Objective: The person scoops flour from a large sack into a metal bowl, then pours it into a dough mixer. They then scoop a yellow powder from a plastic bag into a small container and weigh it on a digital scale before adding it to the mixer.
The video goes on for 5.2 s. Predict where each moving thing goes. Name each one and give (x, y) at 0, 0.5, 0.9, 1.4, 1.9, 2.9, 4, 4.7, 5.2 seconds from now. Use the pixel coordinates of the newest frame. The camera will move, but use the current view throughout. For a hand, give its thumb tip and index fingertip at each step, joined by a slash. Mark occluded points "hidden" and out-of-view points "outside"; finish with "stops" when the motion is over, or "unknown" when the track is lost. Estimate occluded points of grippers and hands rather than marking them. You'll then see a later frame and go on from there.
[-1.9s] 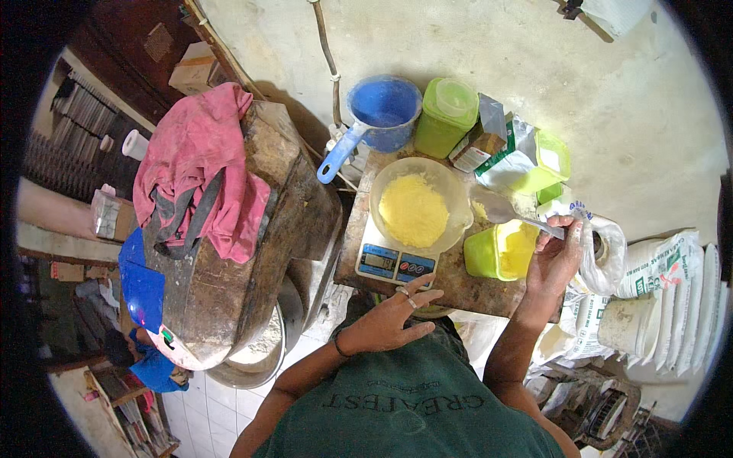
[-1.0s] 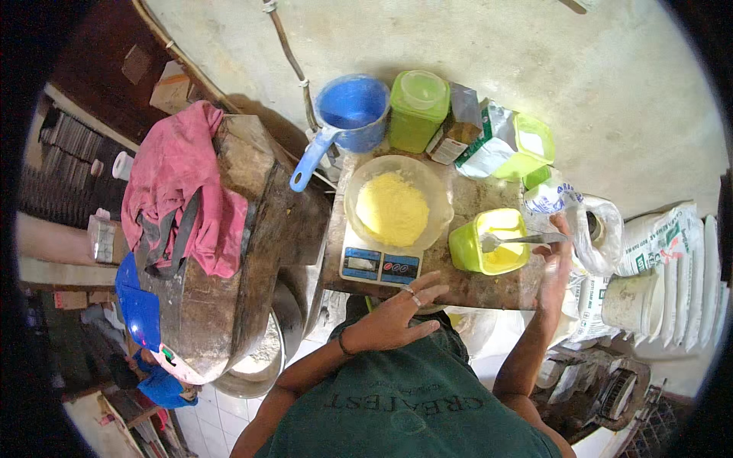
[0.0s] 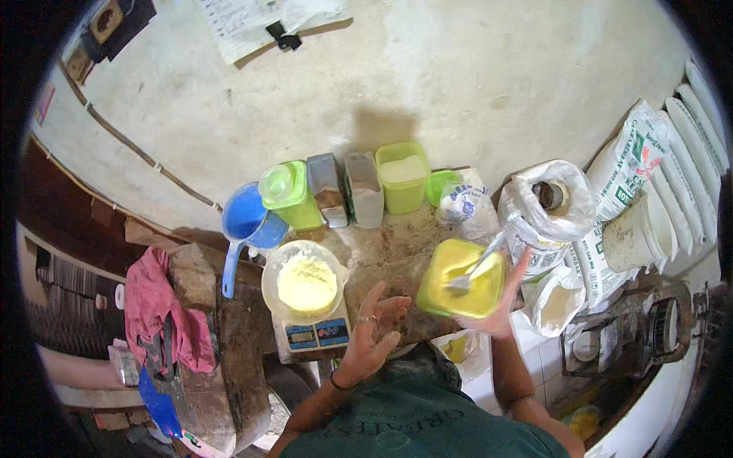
metal spoon: (476, 263) (509, 121) (457, 141) stops
green container of yellow powder: (462, 281) (499, 143) (450, 167) stops
translucent plastic bowl: (305, 282) (305, 282) (305, 282) (305, 282) (305, 282) (305, 282) outside (276, 442) (250, 430)
left hand: (394, 335)/(380, 285) (399, 333)/(384, 306) (401, 331)/(383, 308) (410, 328)/(394, 304) (421, 350)/(408, 322) (373, 448)/(359, 454) outside outside outside
right hand: (450, 310)/(525, 249) (500, 173)/(529, 108) (466, 192)/(463, 132) (473, 189)/(469, 127) (473, 315)/(437, 307) (314, 426)/(300, 417) (320, 453)/(313, 451) (288, 438)/(283, 436) (263, 434)/(258, 430)

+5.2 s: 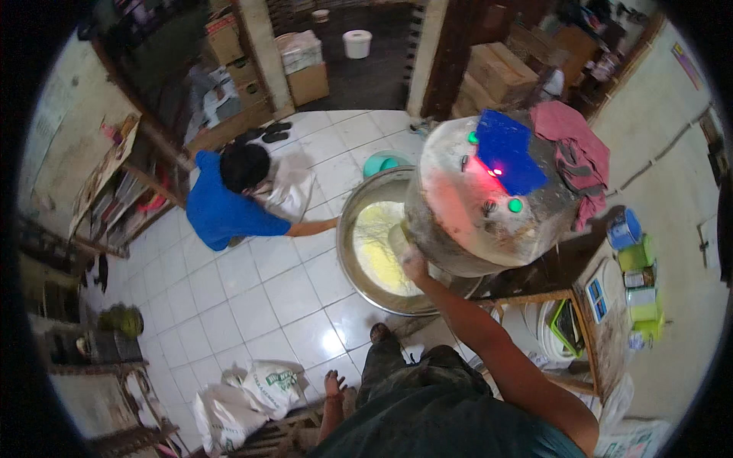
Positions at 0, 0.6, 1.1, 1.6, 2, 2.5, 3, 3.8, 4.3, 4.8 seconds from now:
metal spoon: (668, 325) (668, 325) (668, 325) (668, 325) (668, 325) (668, 325) (668, 325) (660, 349) (633, 332) (621, 337)
translucent plastic bowl: (401, 243) (506, 328) (620, 282) stops
small plastic salt bag with blue print: (637, 341) (637, 341) (637, 341) (637, 341) (639, 338) (637, 321) (630, 327) (630, 327) (625, 326) (618, 326)
left hand: (334, 371)/(333, 368) (358, 351)/(356, 342) (411, 334)/(407, 331) (513, 345)/(507, 338) (560, 347)/(555, 341) (614, 348)/(616, 334) (608, 348)/(610, 333) (605, 349)/(607, 336) (613, 336)/(615, 318) (610, 340)/(617, 330)
right hand: (401, 259)/(402, 251) (509, 355)/(508, 349) (608, 313)/(612, 305) (645, 346)/(654, 343) (642, 344)/(644, 343) (639, 328)/(643, 325) (665, 333)/(661, 335) (657, 357)/(661, 352) (637, 339)/(638, 335) (627, 342)/(625, 339)

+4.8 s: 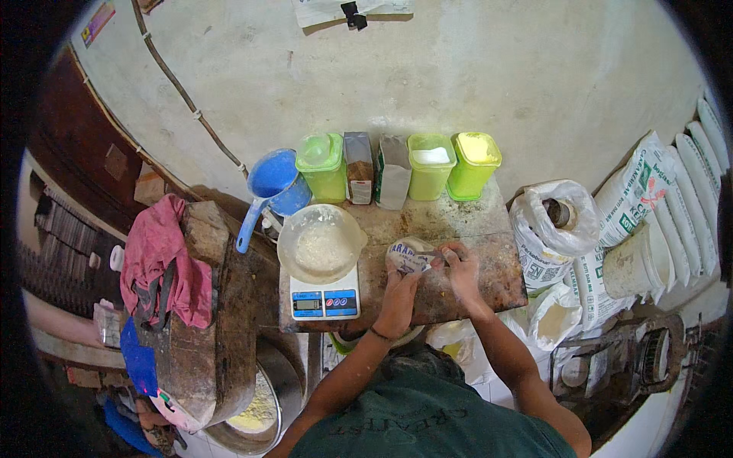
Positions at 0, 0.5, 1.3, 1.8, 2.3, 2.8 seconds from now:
metal spoon: (433, 253) (446, 246) (452, 226) (340, 232) (337, 224) (459, 248)
left hand: (417, 282)/(415, 259) (420, 274)/(385, 245) (411, 324)/(378, 278) (357, 368)/(328, 326) (359, 362)/(352, 327) (401, 327)/(405, 301)
right hand: (447, 249)/(440, 249) (462, 237)/(455, 238) (482, 210)/(477, 211) (362, 205)/(360, 208) (374, 242)/(363, 232) (517, 245)/(491, 248)

